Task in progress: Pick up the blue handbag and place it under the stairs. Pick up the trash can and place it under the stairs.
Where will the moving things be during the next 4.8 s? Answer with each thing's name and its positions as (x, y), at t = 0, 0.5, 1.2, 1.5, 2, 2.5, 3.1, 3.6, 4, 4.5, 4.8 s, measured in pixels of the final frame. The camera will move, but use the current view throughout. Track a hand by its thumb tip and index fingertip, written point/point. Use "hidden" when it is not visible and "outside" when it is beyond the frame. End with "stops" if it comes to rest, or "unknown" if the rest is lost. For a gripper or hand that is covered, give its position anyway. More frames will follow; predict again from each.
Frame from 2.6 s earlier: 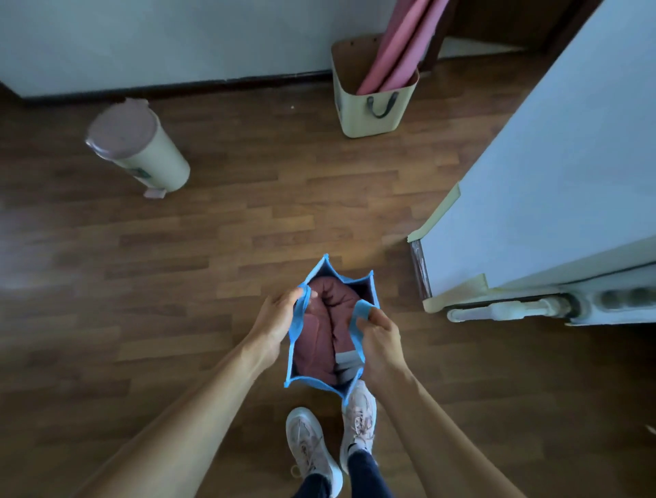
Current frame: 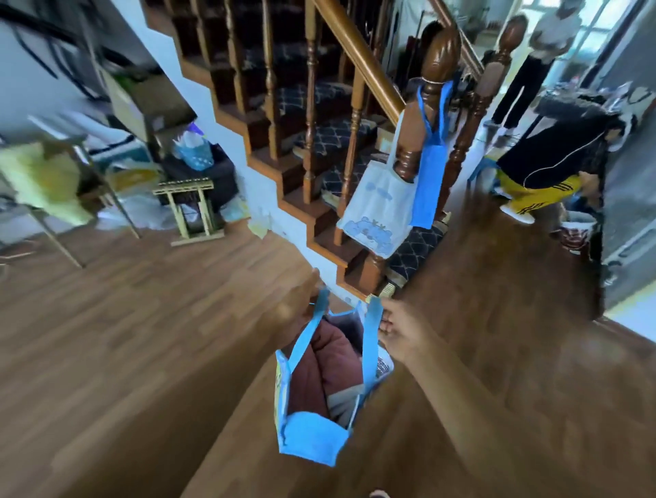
light blue handbag with clothes: (326, 378) (225, 298) (205, 197) (196, 171) (196, 156) (211, 166) (219, 187) (219, 185) (209, 182) stops
left hand: (310, 276)/(322, 297) (195, 215)/(212, 236) (176, 152)/(190, 169) (181, 142)/(187, 155) (190, 140)/(197, 146) (203, 156)/(209, 162) (211, 186)/(216, 191) (209, 179)/(211, 189) (198, 156)/(204, 166) (180, 120)/(186, 127) (190, 101)/(198, 110)
right hand: (371, 299)/(368, 301) (251, 235)/(249, 238) (219, 164)/(221, 174) (213, 154)/(213, 155) (219, 153)/(220, 148) (225, 160)/(226, 155) (228, 183)/(226, 180) (229, 178)/(228, 182) (219, 153)/(219, 162) (201, 123)/(202, 134) (205, 108)/(206, 117)

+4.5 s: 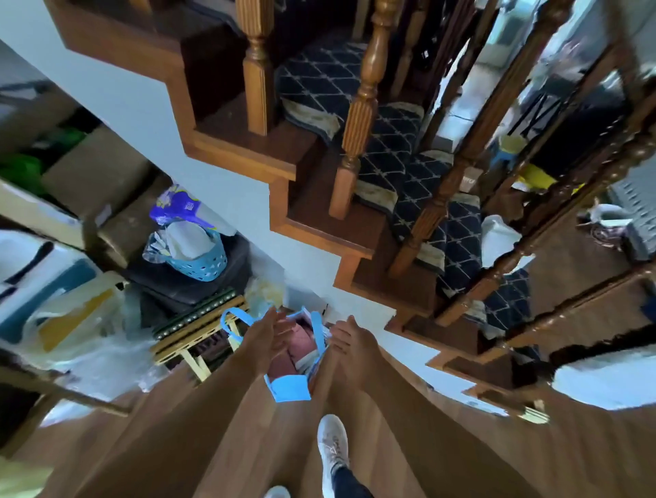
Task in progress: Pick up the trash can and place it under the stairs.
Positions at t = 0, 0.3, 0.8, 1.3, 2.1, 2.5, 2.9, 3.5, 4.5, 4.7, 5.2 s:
left hand: (276, 305)/(294, 316) (326, 284)/(344, 298) (482, 342)/(490, 362) outside outside outside outside outside outside outside outside
right hand: (347, 317)/(336, 325) (394, 313)/(376, 316) (560, 408)/(525, 400) outside unknown

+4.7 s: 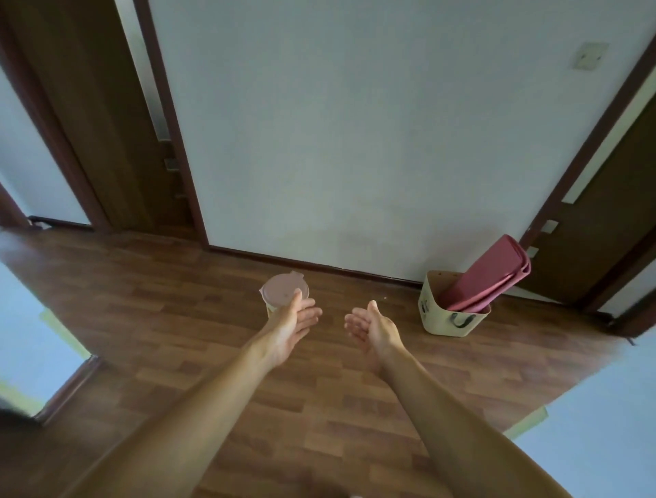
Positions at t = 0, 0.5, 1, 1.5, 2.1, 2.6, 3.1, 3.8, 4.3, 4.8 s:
trash can with pink lid: (282, 294) (282, 294) (282, 294) (282, 294) (282, 294) (287, 302) (287, 301) (258, 247) (238, 234) (234, 259)
left hand: (300, 292)/(318, 303) (315, 233)/(327, 245) (296, 213)/(304, 225) (270, 211)/(277, 221) (259, 262)/(262, 270) (271, 293)/(268, 295) (271, 293)/(266, 297) (241, 234)/(237, 237) (232, 221)/(228, 225) (246, 245)/(243, 256)
right hand: (367, 303)/(346, 313) (363, 234)/(348, 244) (339, 217)/(330, 229) (312, 209)/(309, 220) (297, 256)/(298, 260) (300, 280)/(307, 281) (297, 280)/(299, 279) (269, 218)/(272, 222) (249, 195)/(249, 201) (237, 214)/(239, 217)

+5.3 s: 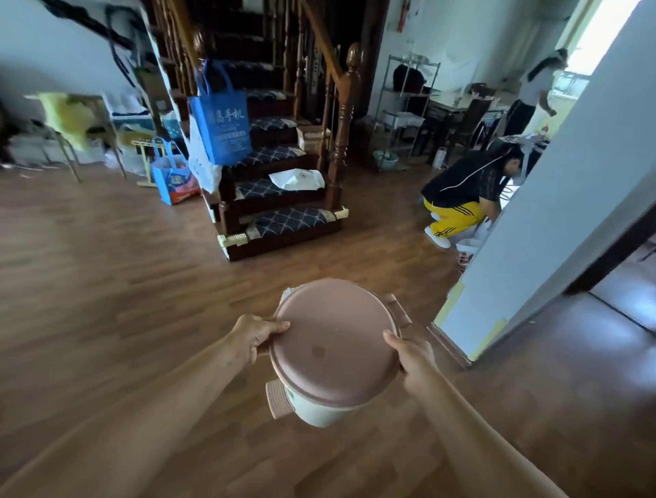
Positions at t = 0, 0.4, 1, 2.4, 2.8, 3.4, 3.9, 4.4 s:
trash can with pink lid: (332, 348) (227, 308) (126, 262) (65, 143) (61, 128) (65, 108) (55, 98) (59, 97)
left hand: (292, 327)/(284, 326) (185, 290)/(180, 291) (79, 253)/(68, 256) (32, 138)/(21, 137) (33, 125)/(25, 125) (42, 107)/(35, 107) (37, 96)/(35, 99) (43, 95)/(40, 96)
right hand: (380, 333)/(383, 342) (273, 289)/(282, 300) (172, 236)/(188, 244) (98, 134)/(111, 144) (91, 121)/(98, 126) (89, 104)/(99, 109) (80, 97)/(92, 102) (83, 99)/(94, 106)

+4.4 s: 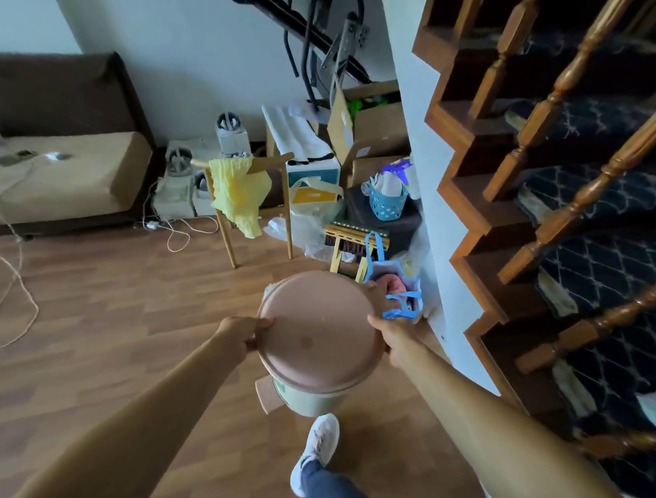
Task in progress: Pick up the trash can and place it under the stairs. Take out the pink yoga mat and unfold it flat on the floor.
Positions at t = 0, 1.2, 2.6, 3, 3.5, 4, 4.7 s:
trash can with pink lid: (319, 339) (318, 230) (316, 273) (316, 270) (323, 247) stops
left hand: (277, 323)/(269, 323) (293, 240)/(293, 242) (296, 277)/(298, 278) (297, 274)/(298, 273) unknown
right hand: (361, 315)/(373, 317) (348, 251)/(353, 257) (334, 286)/(338, 289) (333, 286)/(339, 289) (348, 246)/(352, 250) (376, 189)/(365, 187) (454, 168)/(453, 165)

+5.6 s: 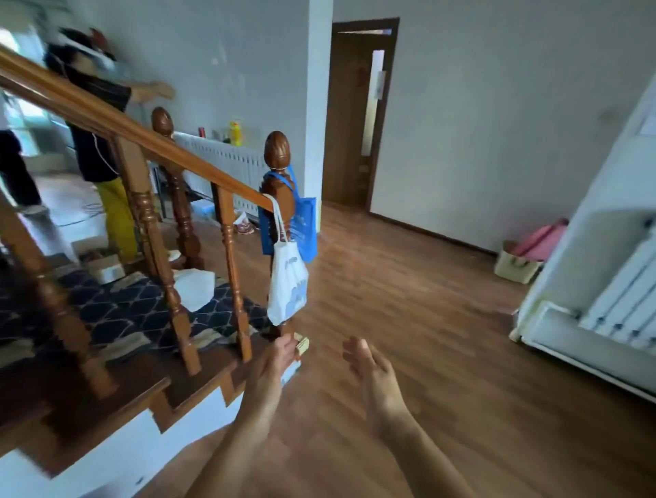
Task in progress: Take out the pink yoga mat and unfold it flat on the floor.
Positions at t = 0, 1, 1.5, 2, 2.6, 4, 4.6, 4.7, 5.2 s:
left hand: (288, 343)/(297, 337) (486, 266)/(491, 269) (484, 235)/(488, 239) (469, 193)/(474, 199) (486, 175)/(489, 181) (487, 161)/(489, 167) (505, 159)/(507, 165) (508, 160)/(509, 165) (521, 164)/(523, 169)
right hand: (357, 339)/(336, 342) (583, 287)/(569, 284) (553, 254)/(539, 253) (520, 206)/(509, 210) (526, 185)/(518, 188) (512, 166)/(508, 170) (529, 163)/(523, 168) (531, 164)/(526, 168) (543, 166)/(539, 169)

